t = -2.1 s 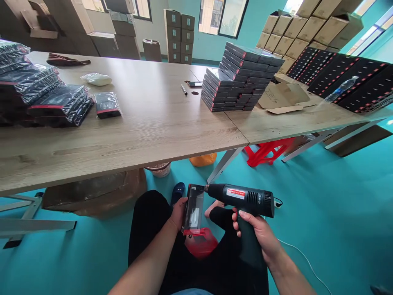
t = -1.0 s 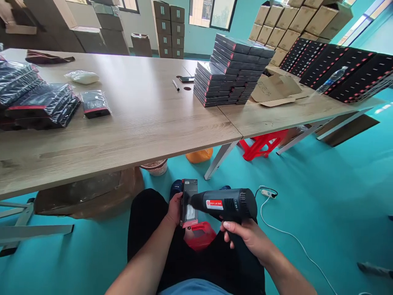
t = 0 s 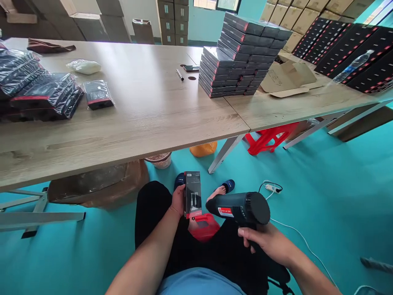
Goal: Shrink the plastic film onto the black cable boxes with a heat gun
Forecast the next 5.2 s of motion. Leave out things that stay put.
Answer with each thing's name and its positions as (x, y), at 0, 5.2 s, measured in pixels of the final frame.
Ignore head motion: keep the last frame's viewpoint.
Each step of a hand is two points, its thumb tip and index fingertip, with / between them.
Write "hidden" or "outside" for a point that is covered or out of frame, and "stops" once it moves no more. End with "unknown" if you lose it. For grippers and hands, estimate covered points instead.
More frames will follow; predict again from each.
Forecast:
black heat gun: (239, 208) (275, 204)
right hand: (234, 232)/(237, 238) (275, 217)/(263, 213)

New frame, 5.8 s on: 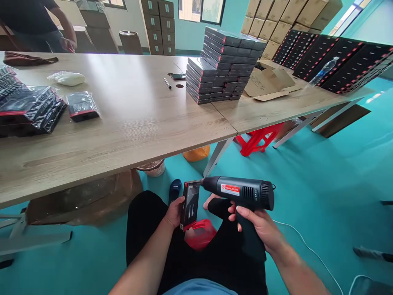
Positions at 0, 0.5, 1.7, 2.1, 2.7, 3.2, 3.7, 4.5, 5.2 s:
black heat gun: (241, 193) (267, 196) (230, 198) (228, 191) (230, 196) (227, 192) (222, 200) (231, 203) (227, 197)
black cable box in plastic film: (190, 205) (198, 199) (190, 200) (194, 200) (192, 200) (190, 197) (184, 199) (188, 199) (184, 196)
left hand: (185, 197)/(193, 197) (198, 205)/(198, 197) (189, 204)/(194, 197) (187, 205)/(193, 197) (185, 203)/(192, 195) (183, 202)/(190, 193) stops
right hand: (237, 205)/(231, 204) (267, 210)/(260, 209) (230, 215)/(226, 214) (226, 211)/(223, 211) (224, 212)/(222, 213) (223, 210)/(222, 212) (220, 215)/(217, 221) (226, 218)/(224, 223) (228, 213)/(224, 212)

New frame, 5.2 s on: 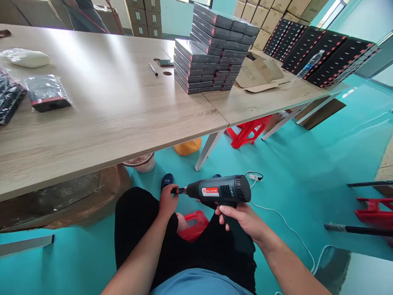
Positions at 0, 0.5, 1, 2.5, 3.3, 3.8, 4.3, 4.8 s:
black heat gun: (220, 190) (228, 194) (220, 189) (226, 217) (236, 219) (216, 209) (219, 178) (233, 197)
black cable box in plastic film: (177, 191) (184, 192) (179, 190) (176, 196) (174, 199) (180, 200) (182, 202) (176, 193)
left hand: (177, 194)/(181, 187) (177, 195)/(182, 187) (177, 193)/(182, 187) (168, 189)/(172, 187) (165, 180)/(175, 186) (175, 184)/(186, 185) (178, 184)/(189, 187) (167, 185)/(173, 184)
right hand: (222, 205)/(218, 205) (220, 209)/(219, 211) (218, 206)/(215, 209) (227, 239)/(226, 244) (241, 241)/(234, 240) (225, 232)/(223, 230) (216, 191)/(214, 194) (229, 214)/(225, 213)

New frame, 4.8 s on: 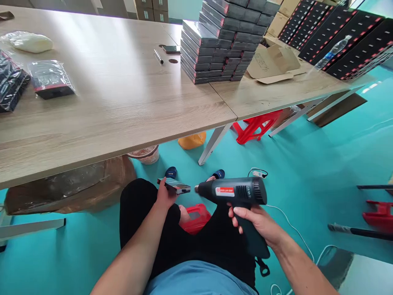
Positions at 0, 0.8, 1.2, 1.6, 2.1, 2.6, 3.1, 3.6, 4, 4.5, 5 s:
black heat gun: (234, 192) (236, 203) (229, 174) (223, 209) (228, 206) (215, 182) (231, 190) (226, 191) (212, 196) (241, 197) (235, 198)
black cable box in plastic film: (176, 185) (175, 183) (182, 189) (178, 187) (172, 188) (181, 196) (173, 184) (172, 184) (172, 182) (174, 183) (176, 182)
left hand: (167, 177)/(173, 177) (170, 180)/(175, 176) (176, 185)/(181, 181) (172, 183)/(175, 179) (169, 174)/(177, 176) (179, 179)/(189, 181) (166, 177)/(173, 176) (162, 180)/(169, 177) (165, 179)/(170, 176) (168, 183)/(170, 176) (173, 186)/(175, 179)
right hand: (229, 208)/(225, 208) (240, 222)/(230, 219) (226, 189)/(223, 190) (227, 231)/(231, 230) (231, 225)/(226, 225) (216, 194)/(215, 194) (227, 210)/(225, 214) (225, 204)/(219, 203) (213, 213)/(209, 217) (243, 213)/(235, 211) (235, 211)/(229, 209)

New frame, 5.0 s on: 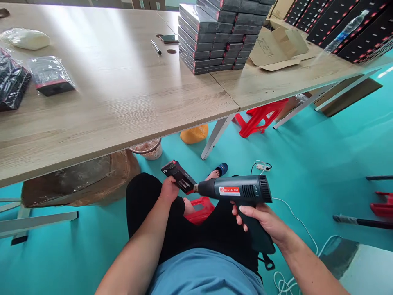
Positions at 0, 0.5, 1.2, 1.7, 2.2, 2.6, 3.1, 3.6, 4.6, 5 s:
black heat gun: (238, 190) (232, 177) (240, 178) (234, 179) (238, 171) (225, 201) (220, 191) (229, 165) (221, 181) (230, 189)
black cable box in plastic film: (179, 176) (189, 179) (188, 177) (188, 177) (185, 185) (178, 185) (184, 185) (187, 186) (180, 179) (180, 178)
left hand: (177, 179)/(178, 173) (184, 183)/(183, 175) (183, 183)/(183, 174) (183, 184)/(186, 175) (180, 179)/(183, 173) (172, 168)/(186, 170) (179, 173)/(190, 171) (181, 173)/(191, 171) (171, 175)/(175, 174) (176, 178)/(180, 174)
right hand: (238, 202)/(232, 201) (225, 195)/(221, 194) (236, 192)/(233, 192) (230, 194)/(226, 194) (231, 187)/(226, 186) (229, 221)/(228, 221) (226, 206)/(225, 205) (220, 183)/(220, 186) (216, 200)/(217, 206) (234, 209)/(228, 207)

